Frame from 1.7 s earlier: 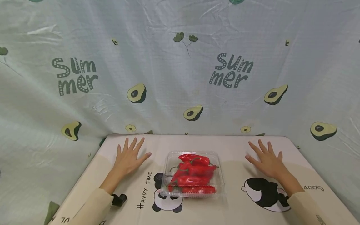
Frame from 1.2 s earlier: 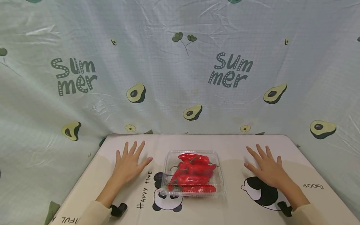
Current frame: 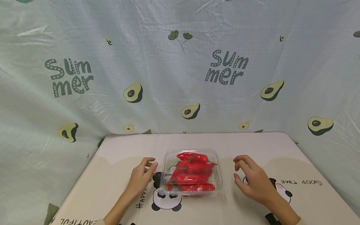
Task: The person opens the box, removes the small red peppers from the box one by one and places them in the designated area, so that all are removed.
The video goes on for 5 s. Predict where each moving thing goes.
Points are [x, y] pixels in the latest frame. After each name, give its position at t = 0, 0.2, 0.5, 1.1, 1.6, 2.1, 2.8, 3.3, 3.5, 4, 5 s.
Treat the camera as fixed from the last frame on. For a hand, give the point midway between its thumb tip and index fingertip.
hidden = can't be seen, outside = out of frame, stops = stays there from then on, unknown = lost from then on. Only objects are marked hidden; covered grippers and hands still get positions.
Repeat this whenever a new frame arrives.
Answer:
left hand: [154, 161] [156, 161] [159, 162] [160, 168] [160, 170] [161, 168] [161, 171] stops
right hand: [234, 172] [227, 173] [214, 173] [195, 181] [191, 182] [190, 181] stops

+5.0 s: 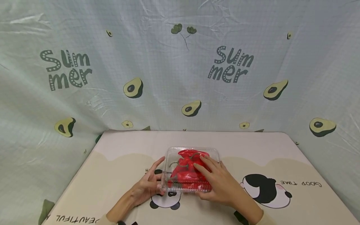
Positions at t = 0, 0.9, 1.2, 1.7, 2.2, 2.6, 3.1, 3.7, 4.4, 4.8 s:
right hand: [192, 178] [192, 178] [192, 178] [193, 178] [194, 178] [200, 179] [205, 177] [209, 171] [216, 158] [218, 152]

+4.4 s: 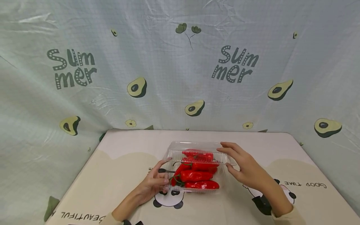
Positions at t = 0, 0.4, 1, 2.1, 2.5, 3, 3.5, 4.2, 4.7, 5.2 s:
clear plastic clamshell box: [196, 167] [196, 167] [197, 164] [197, 161] [197, 160] [196, 160] [197, 160] stops
right hand: [219, 157] [221, 152] [220, 141] [218, 133] [217, 135] [217, 140] [216, 141] [216, 142] stops

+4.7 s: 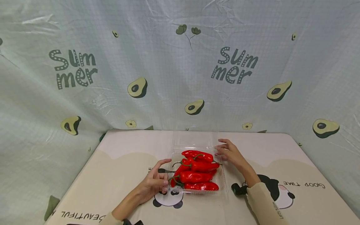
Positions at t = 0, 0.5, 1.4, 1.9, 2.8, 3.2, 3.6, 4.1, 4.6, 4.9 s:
right hand: [215, 144] [216, 145] [216, 146] [216, 147] [218, 141] [214, 142] [208, 147] [204, 153] [202, 157] [201, 159]

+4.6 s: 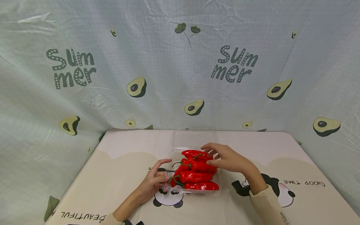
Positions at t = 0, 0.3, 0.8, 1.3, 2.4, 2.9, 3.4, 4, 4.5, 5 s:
right hand: [202, 157] [201, 158] [201, 159] [201, 160] [198, 165] [199, 168] [200, 170] [201, 168] stops

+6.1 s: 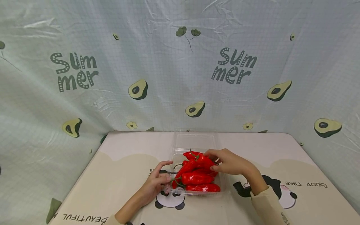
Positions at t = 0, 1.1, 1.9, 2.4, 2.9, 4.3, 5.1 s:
small red pepper: [207, 163] [207, 162] [206, 164] [206, 163] [208, 160] [238, 143] [242, 144]
right hand: [205, 164] [204, 164] [203, 166] [203, 165] [205, 162] [235, 142] [238, 142]

